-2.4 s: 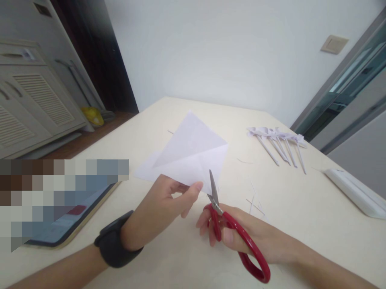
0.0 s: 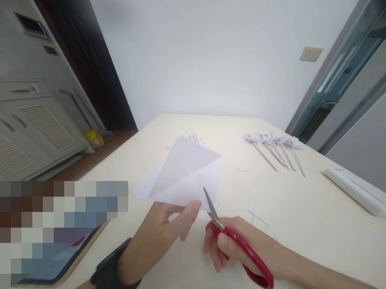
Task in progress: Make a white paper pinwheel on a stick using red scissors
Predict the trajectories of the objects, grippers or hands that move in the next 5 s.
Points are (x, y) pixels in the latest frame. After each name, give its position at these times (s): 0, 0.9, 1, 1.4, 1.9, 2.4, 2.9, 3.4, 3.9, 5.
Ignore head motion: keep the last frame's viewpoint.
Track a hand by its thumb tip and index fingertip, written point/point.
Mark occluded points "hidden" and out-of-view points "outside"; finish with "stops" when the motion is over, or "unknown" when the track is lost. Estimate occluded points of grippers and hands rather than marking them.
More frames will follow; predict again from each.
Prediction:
creased white paper square: (191, 173) (192, 171) (192, 173) (190, 177) (190, 173) (189, 175) (191, 177) (193, 179) (193, 179) (196, 185)
left hand: (195, 203)/(180, 234) (201, 200)/(185, 233) (200, 198)/(186, 230) (197, 198)/(182, 229) (198, 197)/(184, 225) (198, 202)/(181, 234) (198, 203)/(183, 234) (200, 208)/(185, 238) (199, 208)/(183, 240) (200, 209)/(183, 242)
right hand: (217, 241)/(211, 262) (219, 231)/(218, 261) (220, 231)/(218, 264) (217, 230)/(211, 259) (218, 231)/(214, 261) (220, 229)/(217, 264) (217, 233)/(213, 260) (217, 233)/(213, 265) (215, 237)/(214, 264) (219, 241)/(217, 262)

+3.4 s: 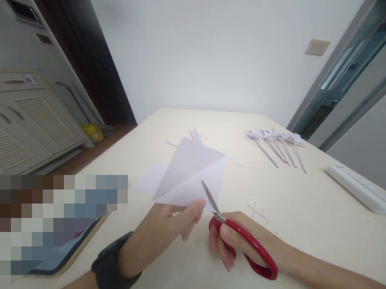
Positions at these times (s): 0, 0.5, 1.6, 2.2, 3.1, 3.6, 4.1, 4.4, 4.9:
creased white paper square: (194, 173) (194, 173) (198, 179) (200, 180) (199, 180) (203, 184) (203, 183) (201, 183) (204, 186)
left hand: (201, 202)/(186, 232) (200, 202)/(184, 233) (201, 203)/(184, 236) (203, 206)/(183, 237) (195, 193)/(180, 227) (200, 197)/(185, 228) (199, 199)/(182, 233) (200, 199)/(182, 232) (201, 203)/(185, 235)

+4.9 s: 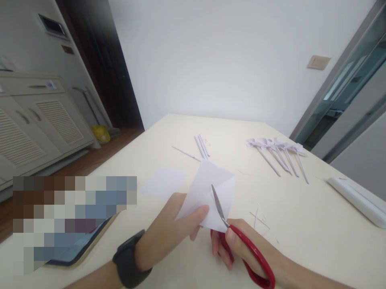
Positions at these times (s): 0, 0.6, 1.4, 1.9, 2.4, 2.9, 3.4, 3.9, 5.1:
creased white paper square: (210, 191) (206, 190) (205, 189) (185, 177) (202, 204) (217, 176) (212, 184) (192, 163) (186, 162)
red scissors: (229, 226) (229, 228) (228, 227) (231, 213) (248, 198) (253, 192) (244, 203) (235, 203) (230, 213)
left hand: (207, 206)/(192, 235) (207, 206)/(191, 234) (207, 205)/(191, 232) (183, 189)/(176, 199) (195, 201)/(199, 208) (218, 213)/(218, 229) (216, 215)/(217, 237) (200, 191)/(197, 214) (194, 188)/(192, 215)
right hand: (225, 232)/(217, 259) (227, 230)/(222, 262) (224, 230)/(222, 263) (227, 216)/(221, 247) (229, 213)/(238, 216) (234, 201)/(239, 212) (226, 214)/(230, 225) (226, 207)/(226, 225) (236, 224)/(215, 232)

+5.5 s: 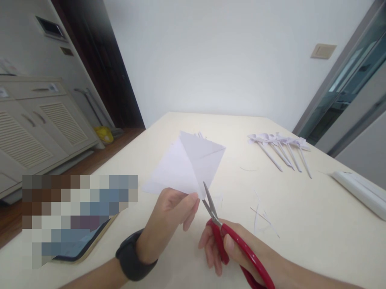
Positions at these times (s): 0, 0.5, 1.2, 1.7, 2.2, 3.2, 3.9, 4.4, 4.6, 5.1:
creased white paper square: (190, 161) (188, 170) (190, 170) (194, 167) (198, 168) (204, 167) (194, 174) stops
left hand: (197, 192)/(184, 226) (202, 199)/(191, 230) (203, 200)/(188, 229) (204, 200)/(191, 228) (206, 201)/(192, 229) (206, 201)/(205, 221) (198, 192)/(181, 221) stops
right hand: (226, 234)/(207, 255) (221, 225)/(199, 245) (216, 227)/(209, 249) (217, 228)/(206, 249) (218, 228)/(211, 249) (220, 228)/(210, 251) (221, 223)/(215, 248) (222, 224)/(215, 253) stops

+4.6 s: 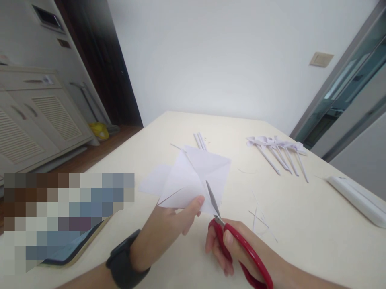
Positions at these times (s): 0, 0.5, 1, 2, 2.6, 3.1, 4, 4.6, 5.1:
creased white paper square: (198, 177) (197, 177) (202, 181) (205, 188) stops
left hand: (201, 197)/(182, 226) (201, 196)/(183, 225) (204, 201)/(186, 232) (208, 207)/(185, 237) (208, 206)/(185, 237) (209, 206)/(187, 237) (208, 207)/(190, 234) (199, 211)/(182, 231) (199, 210)/(183, 233)

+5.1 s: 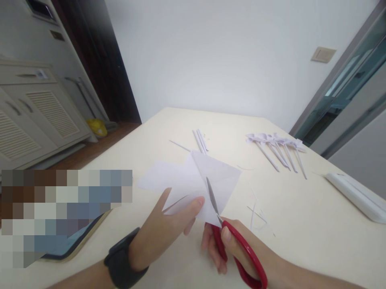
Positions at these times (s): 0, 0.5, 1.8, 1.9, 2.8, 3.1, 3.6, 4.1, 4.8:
creased white paper square: (202, 184) (203, 185) (203, 182) (202, 182) (183, 171) (205, 192) (214, 200) (215, 200) (212, 198)
red scissors: (222, 222) (221, 224) (223, 222) (222, 222) (224, 205) (243, 177) (241, 176) (235, 178) (241, 202)
left hand: (197, 206)/(181, 228) (202, 199)/(181, 227) (203, 196)/(181, 226) (203, 197)/(181, 225) (183, 183)/(164, 202) (201, 201)/(185, 228) (208, 212)/(204, 226) (209, 212)/(202, 225) (210, 207)/(195, 236)
right hand: (222, 226)/(206, 253) (221, 228)/(211, 254) (221, 224)/(208, 252) (221, 225)/(209, 253) (222, 205)/(216, 233) (237, 184)/(237, 201) (239, 189)/(233, 184) (237, 197)/(229, 191) (239, 187)/(232, 190)

